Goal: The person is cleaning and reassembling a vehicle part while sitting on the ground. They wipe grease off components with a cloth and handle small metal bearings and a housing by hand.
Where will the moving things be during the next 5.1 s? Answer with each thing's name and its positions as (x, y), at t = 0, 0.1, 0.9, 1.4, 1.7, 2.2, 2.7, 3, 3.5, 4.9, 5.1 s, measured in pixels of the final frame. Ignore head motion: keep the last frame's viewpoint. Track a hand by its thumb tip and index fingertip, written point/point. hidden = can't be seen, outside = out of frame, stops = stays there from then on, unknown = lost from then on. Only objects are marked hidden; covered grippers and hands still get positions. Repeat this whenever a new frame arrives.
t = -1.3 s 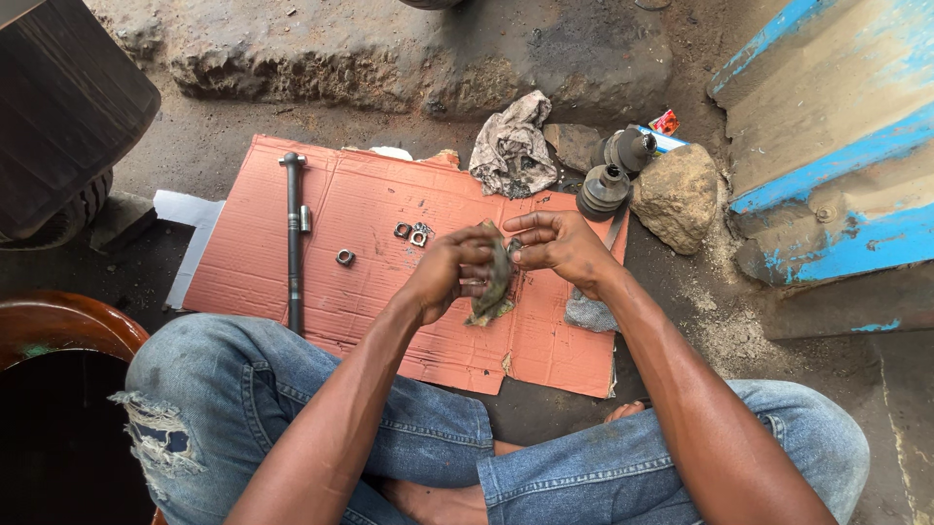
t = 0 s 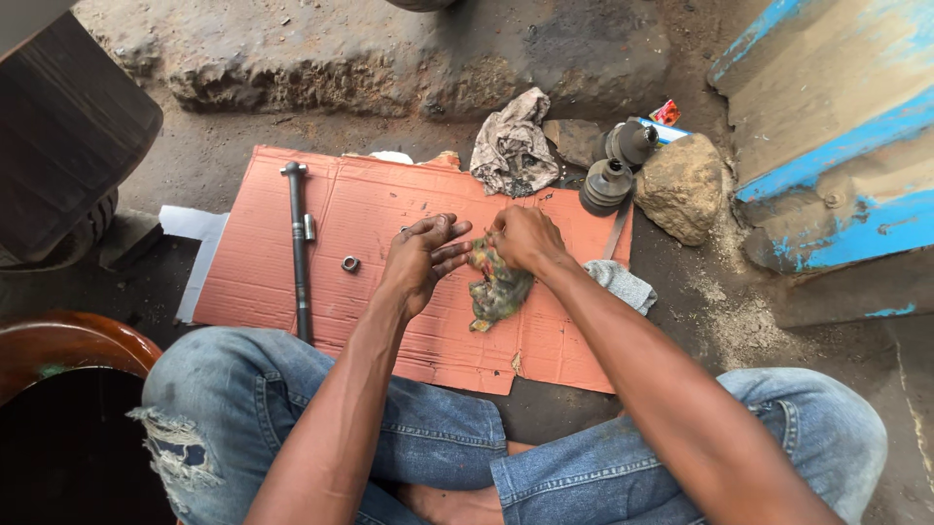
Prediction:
greasy greenish plastic bag: (498, 289) (499, 289) (501, 303) (501, 303) (501, 303) (501, 303) (501, 303) (501, 303) (509, 303) (493, 300) (489, 307)
left hand: (443, 220)/(453, 220) (448, 220)/(463, 225) (491, 264)/(496, 253) (479, 252)/(486, 245) (488, 262)/(492, 253) (478, 251)/(483, 243) (491, 263)/(495, 257) (483, 259)/(487, 253) (492, 279)/(498, 263) (468, 238)/(471, 240) (476, 241)/(474, 244)
right hand: (492, 241)/(498, 232) (500, 248)/(507, 236) (514, 269)/(513, 258) (503, 268)/(499, 254) (506, 261)/(510, 253) (500, 266)/(496, 252) (507, 262)/(510, 251) (498, 275)/(495, 257) (509, 274)/(508, 259) (490, 293)/(496, 275) (485, 305)/(497, 283)

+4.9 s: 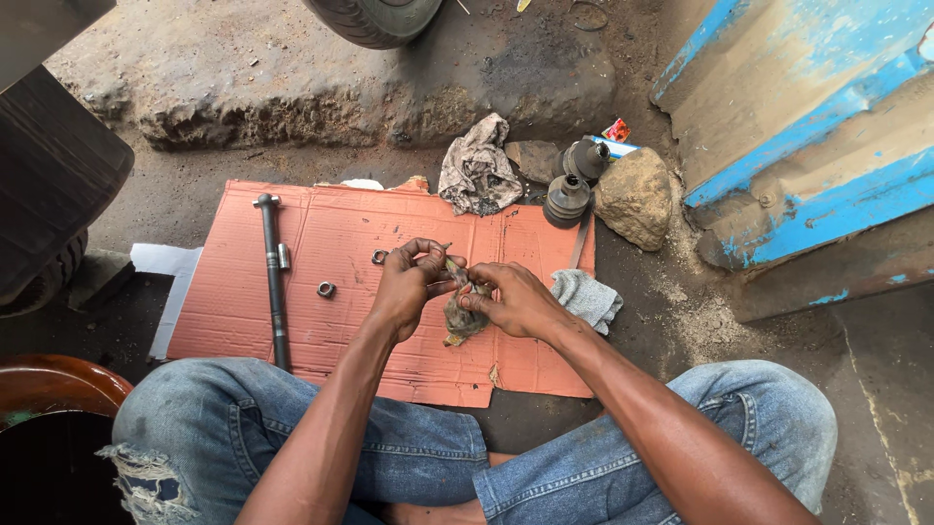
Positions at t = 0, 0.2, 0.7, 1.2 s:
left hand: (439, 252)/(442, 254) (447, 255)/(446, 258) (433, 248)/(435, 247) (475, 302)/(473, 307)
right hand: (462, 304)/(468, 287) (458, 316)/(469, 295) (464, 318)/(473, 301) (481, 266)/(482, 273)

